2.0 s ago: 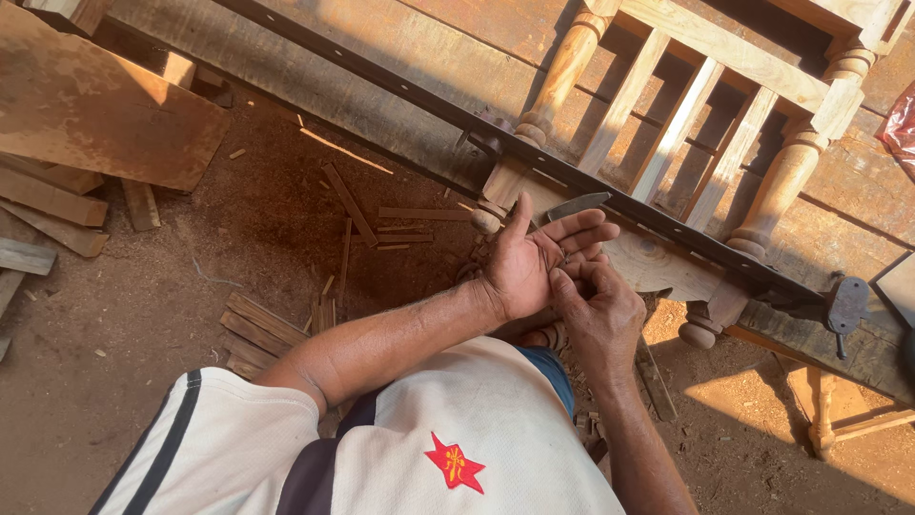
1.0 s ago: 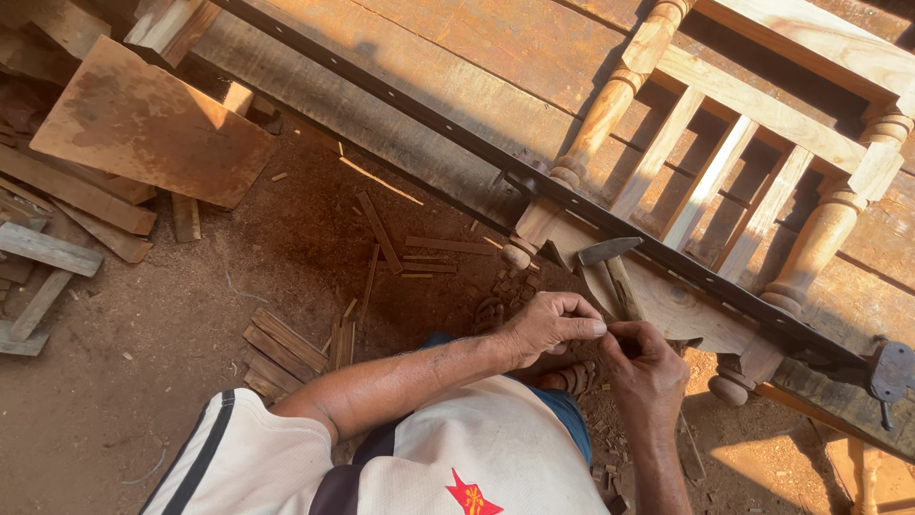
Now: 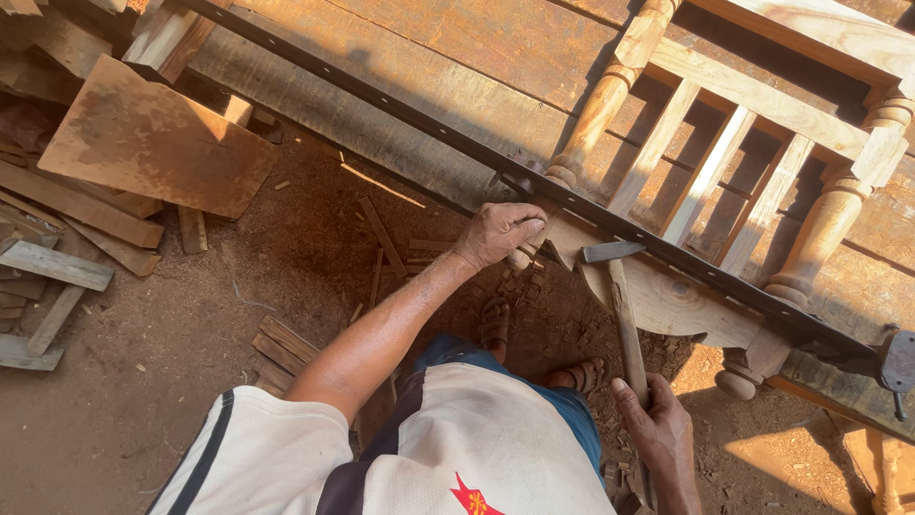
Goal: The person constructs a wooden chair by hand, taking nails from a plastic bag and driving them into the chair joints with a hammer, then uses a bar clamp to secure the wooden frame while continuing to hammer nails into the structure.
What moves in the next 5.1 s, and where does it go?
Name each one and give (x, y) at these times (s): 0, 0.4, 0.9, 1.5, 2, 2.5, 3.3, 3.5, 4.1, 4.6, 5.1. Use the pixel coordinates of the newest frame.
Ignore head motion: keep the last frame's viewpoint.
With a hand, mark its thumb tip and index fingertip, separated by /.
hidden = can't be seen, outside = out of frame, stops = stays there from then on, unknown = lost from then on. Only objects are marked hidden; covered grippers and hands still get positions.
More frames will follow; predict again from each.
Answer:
wooden-handled hammer: (628, 340) (625, 337) (628, 338) (633, 337) (633, 333) (635, 306) (613, 285) (601, 288) (584, 299) (599, 293) (609, 306)
left hand: (540, 224)/(544, 220) (541, 226)/(540, 225) (531, 225)/(531, 217) (543, 225)/(548, 219) (544, 226)/(548, 221) (546, 231)/(550, 223) (546, 233)/(548, 224) (546, 233)/(546, 222) (547, 232)/(547, 223) (519, 239)/(507, 210) (518, 239)/(511, 213)
right hand: (618, 382)/(627, 389) (610, 381)/(628, 381) (608, 381)/(626, 385) (607, 381)/(626, 380) (612, 376)/(625, 378) (622, 365)/(644, 334) (614, 357)/(623, 319) (607, 356)/(615, 319) (602, 361)/(606, 322) (611, 354)/(622, 316) (619, 368)/(638, 339)

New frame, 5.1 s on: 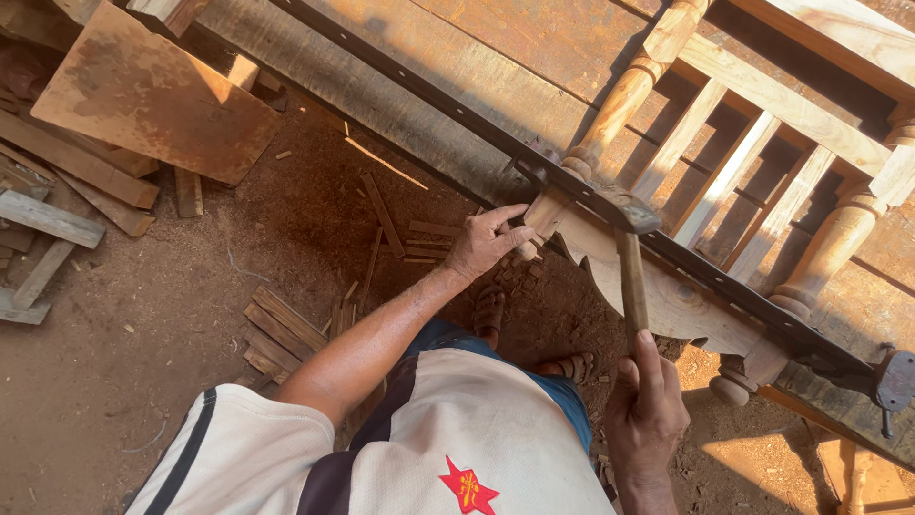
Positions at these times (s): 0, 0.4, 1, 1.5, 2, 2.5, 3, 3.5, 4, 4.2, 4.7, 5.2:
wooden-handled hammer: (633, 298) (629, 296) (591, 283) (600, 278) (631, 304) (594, 287) (615, 295) (641, 314) (645, 337) stops
handful of small nails: hidden hidden hidden hidden hidden hidden hidden (526, 262) (555, 279) (560, 282) (567, 282) (584, 281)
left hand: (531, 231)/(525, 204) (532, 230)/(527, 203) (530, 231)/(525, 204) (531, 229)/(527, 204) (530, 227)/(527, 204) (529, 227)/(528, 205) (524, 220)/(523, 212) (492, 204)/(566, 222) (517, 216)/(603, 242) (521, 215)/(611, 243) (527, 214)/(619, 239) (549, 211)/(646, 248)
right hand: (625, 367)/(647, 339) (620, 365)/(643, 339) (597, 350)/(607, 317) (603, 354)/(618, 322) (620, 360)/(640, 336) (606, 351)/(616, 312) (626, 345)/(638, 314) (639, 332)/(676, 325) (570, 298)/(579, 290) (576, 299)/(583, 293) (581, 297)/(589, 288) (570, 305)/(604, 288)

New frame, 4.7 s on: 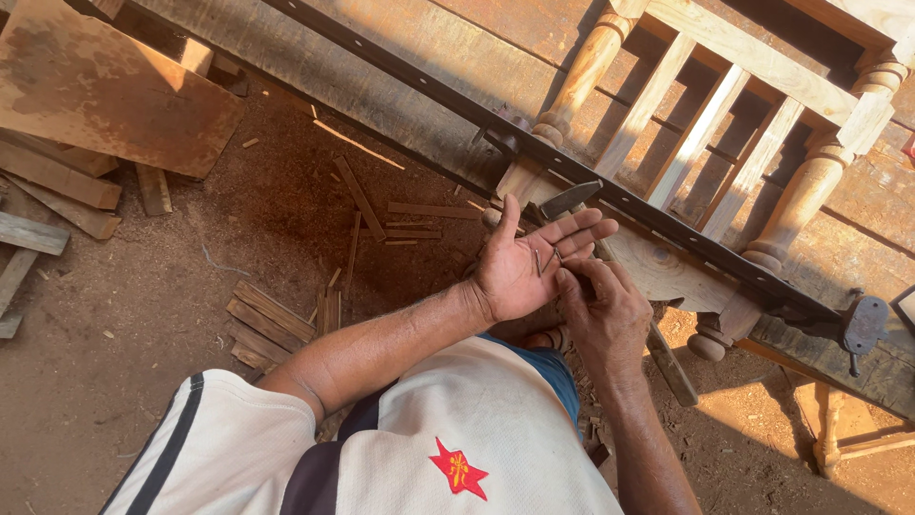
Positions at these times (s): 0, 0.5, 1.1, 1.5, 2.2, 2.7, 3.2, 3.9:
handful of small nails: (546, 259) (563, 258) hidden hidden (626, 349) hidden hidden hidden
left hand: (502, 190)/(598, 212) (524, 186)/(625, 220) (598, 259)/(644, 275) (640, 295)/(682, 302) (639, 331)/(651, 315) (662, 316)/(675, 313) (770, 356)/(769, 347) outside
right hand: (560, 274)/(569, 264) (550, 283)/(584, 263) (602, 307)/(607, 296) (675, 368)/(680, 352) outside outside outside outside

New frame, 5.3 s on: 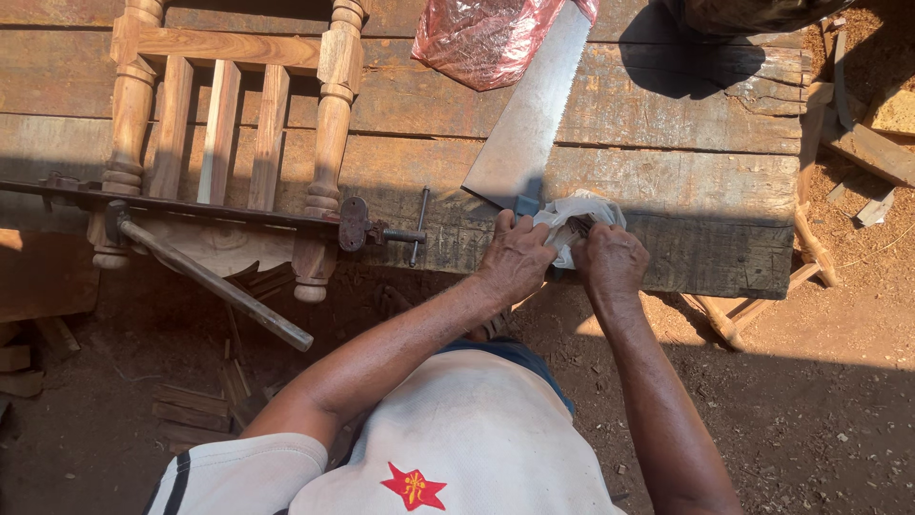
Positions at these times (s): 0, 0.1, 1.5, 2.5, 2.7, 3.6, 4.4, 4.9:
wooden-handled hammer: (207, 279) (207, 279) (207, 279) (174, 301) (210, 291) (175, 322) (111, 272) (97, 267)
small white plastic bag of nails: (576, 225) (576, 223) (544, 249) hidden hidden hidden hidden hidden
left hand: (539, 255)/(538, 260) (538, 256)/(538, 261) (408, 252)/(429, 247) (141, 326)/(148, 324) (85, 280)/(96, 278) (76, 234)/(85, 226) (81, 236)/(83, 227) (85, 235)/(86, 228)
right hand: (586, 236)/(598, 247) (584, 235)/(598, 245) (452, 264)/(447, 262) (200, 359)/(213, 324) (242, 344)/(248, 308) (171, 365)/(204, 362) (133, 326)/(123, 290) (121, 331)/(103, 295)

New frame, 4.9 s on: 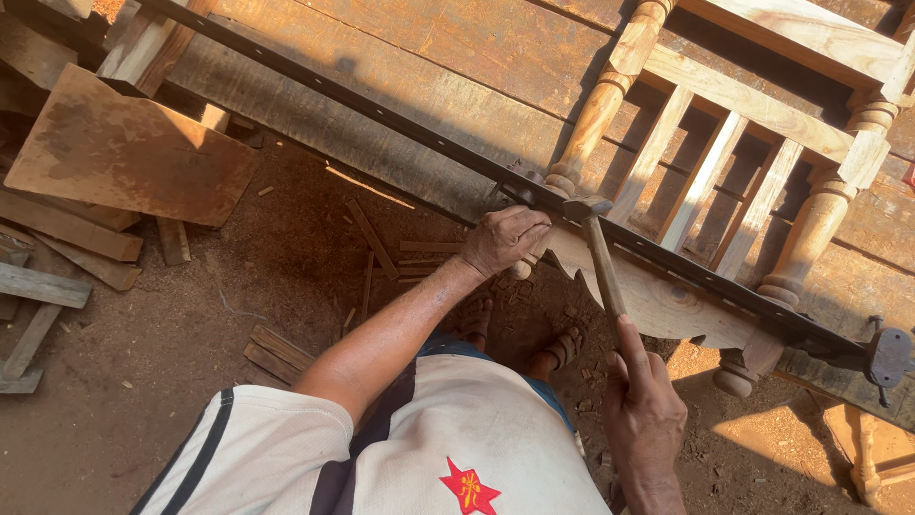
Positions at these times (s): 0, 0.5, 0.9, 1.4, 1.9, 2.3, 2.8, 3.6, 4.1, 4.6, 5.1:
wooden-handled hammer: (608, 283) (598, 286) (588, 287) (592, 289) (621, 295) (626, 301) (608, 296) (603, 286) (597, 287) (598, 325) outside
left hand: (546, 228)/(546, 220) (539, 238)/(526, 223) (526, 251)/(510, 236) (529, 251)/(512, 238) (530, 251)/(513, 239) (530, 250)/(513, 240) (529, 253)/(512, 241) (529, 252)/(511, 241) (528, 250)/(512, 240) (524, 251)/(508, 241) (658, 285)/(633, 293)
right hand: (610, 361)/(625, 321) (603, 349)/(619, 310) (599, 348)/(615, 310) (600, 361)/(613, 321) (606, 361)/(627, 329) (604, 365)/(628, 335) (600, 349)/(614, 319) (598, 343)/(615, 309) (603, 356)/(611, 318) (610, 384)/(631, 347) (899, 461)/outside

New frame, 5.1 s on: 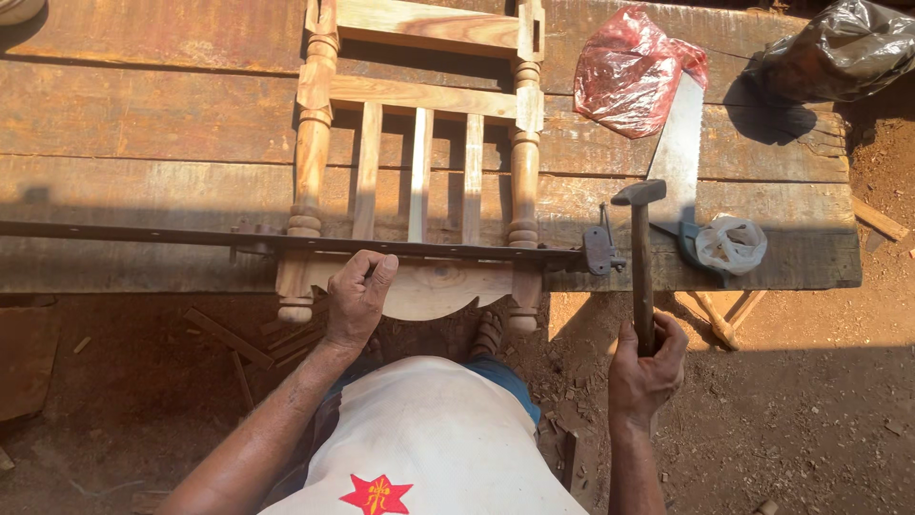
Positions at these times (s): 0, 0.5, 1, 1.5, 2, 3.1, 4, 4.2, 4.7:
wooden-handled hammer: (642, 279) (732, 239) (721, 227) stops
long metal bar clamp: (243, 240) (281, 247) (259, 236) (253, 252) (255, 230) (242, 235) (256, 227) (264, 226) (271, 217)
left hand: (391, 260)/(384, 274) (604, 244)/(575, 248) (619, 231)/(589, 248) (616, 229)/(590, 245) (617, 227)/(594, 247) (614, 217)/(591, 240) (624, 222)/(594, 249) (624, 216)/(594, 238) (630, 213)/(597, 228)
right hand: (625, 323)/(652, 320) (664, 257)/(671, 247) (607, 220)/(603, 231) (600, 206)/(594, 225) (668, 212)/(646, 231) (609, 285)/(604, 299) (667, 248)/(647, 257) (601, 289)/(617, 279) (619, 227)/(613, 230)

